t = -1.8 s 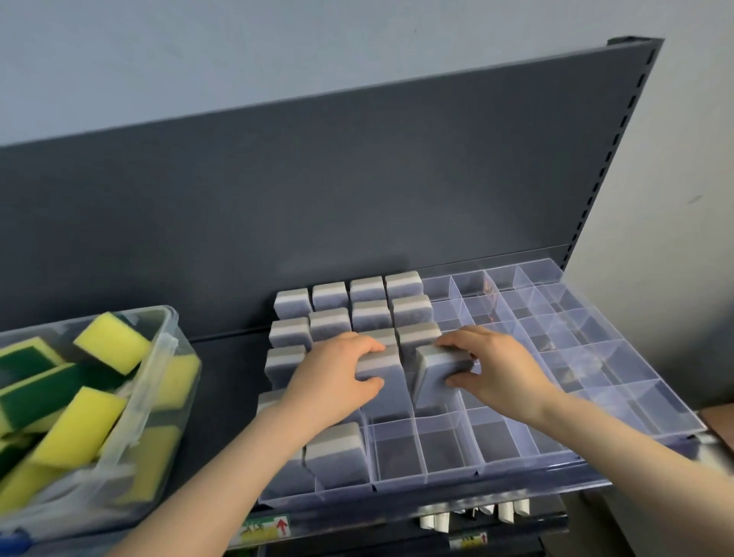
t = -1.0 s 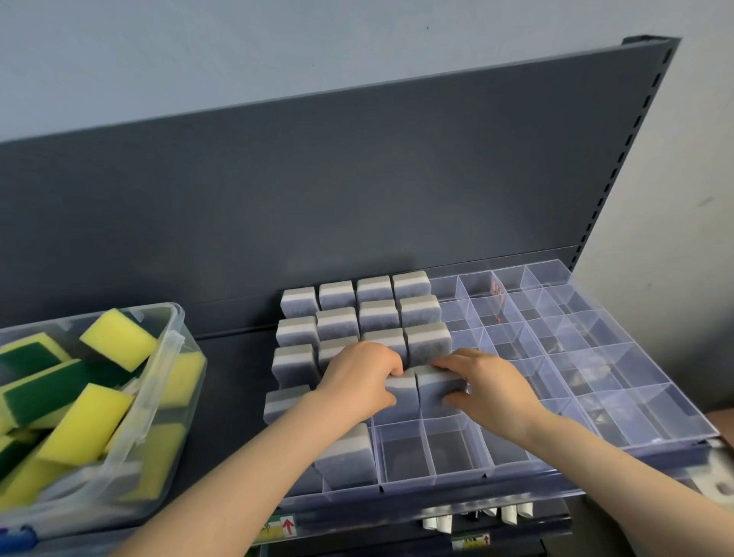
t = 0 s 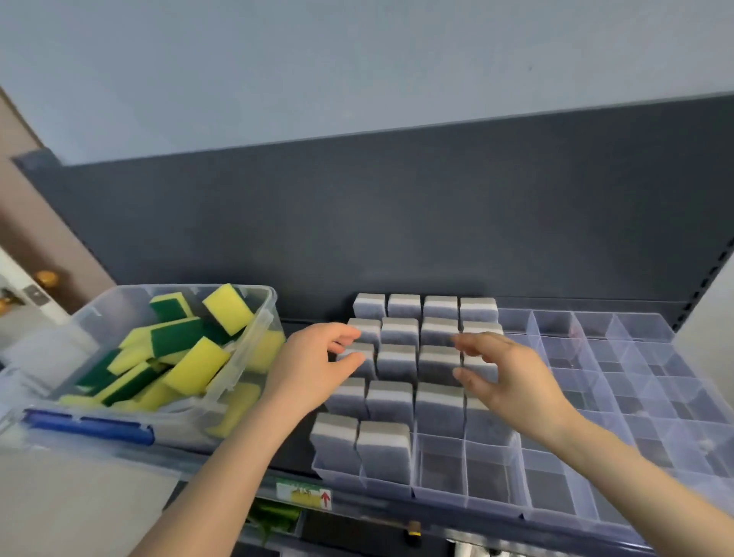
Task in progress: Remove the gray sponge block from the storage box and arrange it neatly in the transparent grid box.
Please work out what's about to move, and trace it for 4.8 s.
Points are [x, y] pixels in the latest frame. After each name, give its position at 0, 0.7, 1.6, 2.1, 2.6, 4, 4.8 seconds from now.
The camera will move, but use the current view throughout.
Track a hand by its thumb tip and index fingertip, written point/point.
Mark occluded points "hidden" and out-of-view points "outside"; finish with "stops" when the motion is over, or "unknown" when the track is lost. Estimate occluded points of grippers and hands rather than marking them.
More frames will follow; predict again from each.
gray sponge block: hidden hidden [154, 358] [119, 309] [105, 321] [112, 304] [156, 320]
gray sponge block: hidden hidden hidden [199, 370] [199, 370] [166, 320] [192, 352]
left hand: [360, 354]/[362, 331] [86, 385]/[93, 364] [123, 334]/[143, 321] [86, 288]/[121, 291] [102, 313]/[119, 301] [109, 285]/[120, 280] [156, 300]/[163, 280]
right hand: [456, 370]/[450, 337] [216, 371]/[213, 343] [179, 348]/[158, 345] [149, 323]/[140, 303] [156, 330]/[161, 308] [173, 319]/[183, 291] [209, 348]/[212, 316]

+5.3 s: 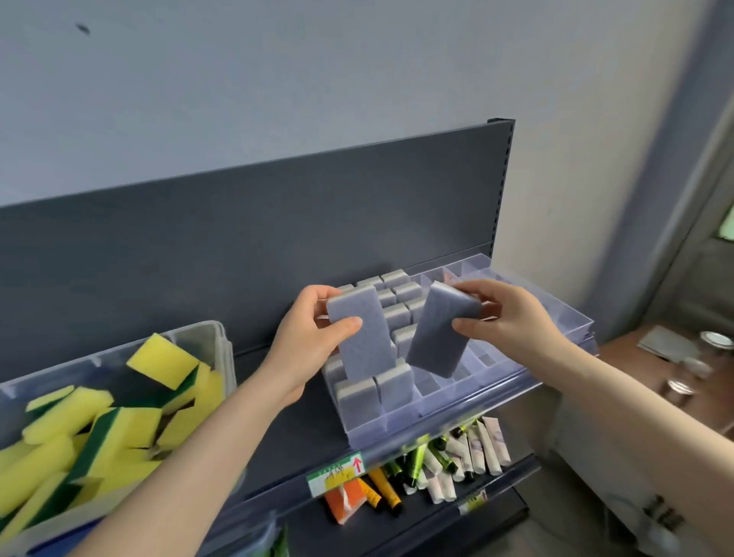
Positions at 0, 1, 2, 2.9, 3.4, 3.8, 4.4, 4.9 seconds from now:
gray sponge block: [361, 332] [412, 303] [434, 347] [437, 365] stops
gray sponge block: [443, 330] [462, 298] [472, 332] [463, 355] stops
left hand: [355, 317]/[343, 297] [407, 294]/[403, 272] [429, 346]/[429, 319] [436, 360]/[427, 337] [432, 362]/[424, 339] [432, 361]/[426, 334] [430, 350]/[417, 319] [344, 363]/[334, 342]
right hand: [453, 323]/[448, 288] [469, 297]/[461, 272] [478, 334]/[462, 310] [469, 354]/[449, 334] [467, 356]/[446, 338] [468, 359]/[447, 334] [470, 349]/[451, 322] [422, 329]/[402, 316]

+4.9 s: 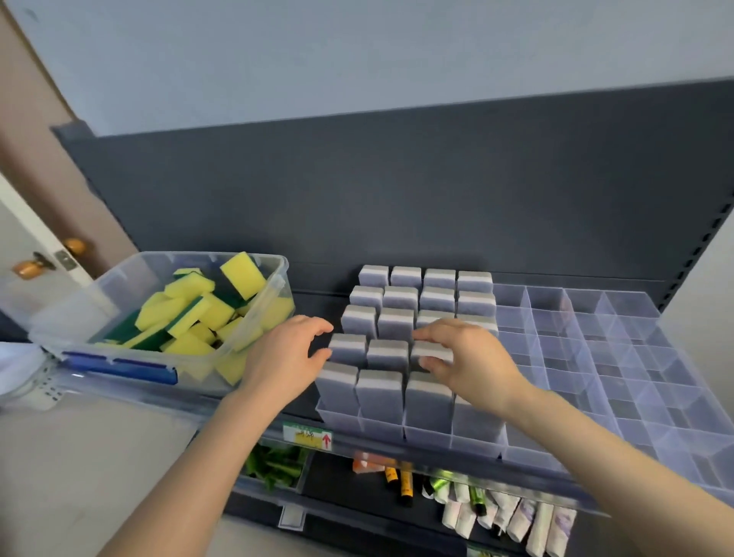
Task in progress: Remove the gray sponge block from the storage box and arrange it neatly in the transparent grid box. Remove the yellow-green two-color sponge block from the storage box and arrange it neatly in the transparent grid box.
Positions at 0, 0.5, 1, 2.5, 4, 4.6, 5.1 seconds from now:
yellow-green sponge: [189, 316] [189, 316] [189, 316] [189, 316] [169, 284] [250, 277] [389, 338]
yellow-green sponge: [243, 276] [243, 276] [243, 276] [230, 273] [206, 304] [302, 322] [467, 413]
left hand: [328, 348]/[332, 323] [347, 343]/[356, 328] [342, 333]/[348, 314] [171, 308]/[187, 279] [171, 286]/[173, 267] [253, 275]/[255, 254] [390, 333]/[395, 312]
right hand: [421, 356]/[409, 330] [386, 346]/[389, 344] [387, 336]/[390, 333] [229, 278]/[214, 256] [200, 294]/[207, 271] [301, 319]/[304, 289] [478, 412]/[485, 379]

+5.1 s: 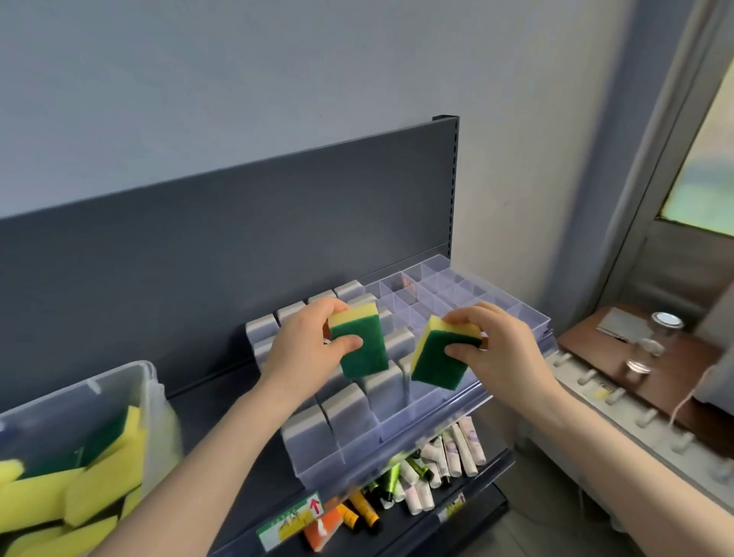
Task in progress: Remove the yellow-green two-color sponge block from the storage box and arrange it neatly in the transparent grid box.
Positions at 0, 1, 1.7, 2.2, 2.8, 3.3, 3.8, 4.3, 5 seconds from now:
yellow-green sponge: [360, 340] [386, 246] [383, 259] [380, 277] [381, 286] stops
yellow-green sponge: [443, 353] [449, 257] [409, 256] [403, 268] [398, 280] stops
left hand: [358, 336]/[353, 318] [385, 247]/[381, 235] [376, 262]/[375, 251] [373, 277]/[373, 265] [372, 288]/[372, 278] [375, 274]/[366, 259] [337, 280]/[325, 264] [152, 436]/[130, 408] outside
right hand: [450, 346]/[443, 321] [452, 255]/[446, 239] [415, 254]/[404, 243] [408, 264]/[394, 257] [406, 278]/[390, 276] [404, 266]/[391, 252] [379, 269]/[364, 255] [269, 354]/[246, 336] [75, 439]/[45, 427]

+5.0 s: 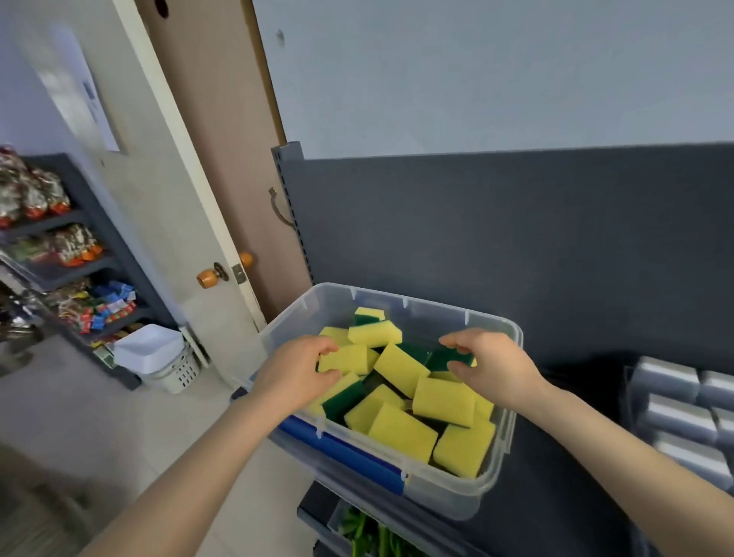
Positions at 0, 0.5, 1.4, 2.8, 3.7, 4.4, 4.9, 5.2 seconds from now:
yellow-green sponge: [375, 333] [375, 333] [388, 334] [731, 445] outside outside outside outside
yellow-green sponge: [450, 359] [441, 353] [438, 358] outside outside outside outside outside
left hand: [342, 367]/[339, 340] [347, 308]/[350, 305] [375, 332]/[368, 329] [703, 443]/outside outside outside outside outside
right hand: [450, 359]/[437, 333] [451, 342]/[445, 334] [447, 360]/[463, 342] outside outside outside outside outside

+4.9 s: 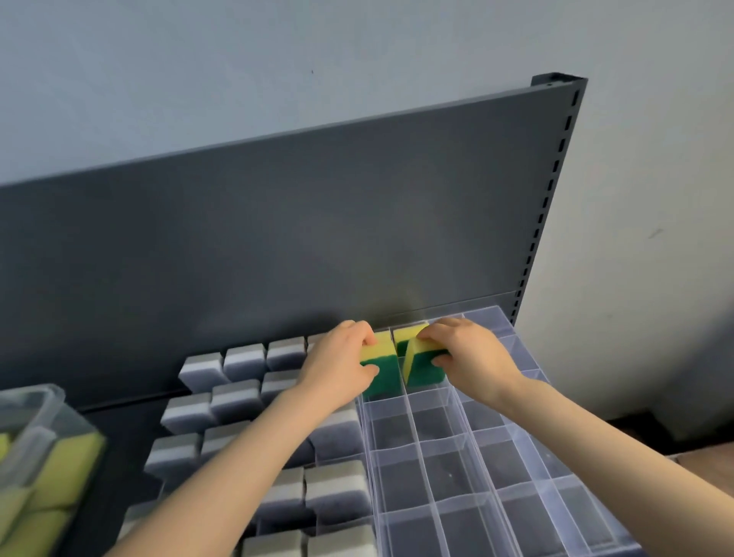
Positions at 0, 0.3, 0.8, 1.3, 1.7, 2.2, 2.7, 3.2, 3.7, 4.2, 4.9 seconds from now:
yellow-green sponge: [380, 366] [383, 378] [386, 380] [387, 380] [385, 383] [385, 383] [385, 383] hidden hidden hidden hidden
yellow-green sponge: [423, 361] [418, 371] [416, 375] [419, 374] [422, 377] [422, 377] [422, 377] hidden hidden hidden hidden
yellow-green sponge: outside outside outside outside outside outside outside outside outside outside [1, 457]
left hand: [377, 363]/[374, 340] [381, 374]/[380, 351] [382, 380]/[384, 358] [390, 385]/[389, 351] [385, 378]/[379, 339] [320, 366]/[309, 331] outside outside outside outside outside
right hand: [440, 354]/[418, 335] [432, 362]/[413, 352] [428, 372]/[409, 362] [428, 376]/[408, 352] [429, 372]/[410, 335] [389, 359]/[371, 322] [145, 470]/[137, 426] outside outside outside outside

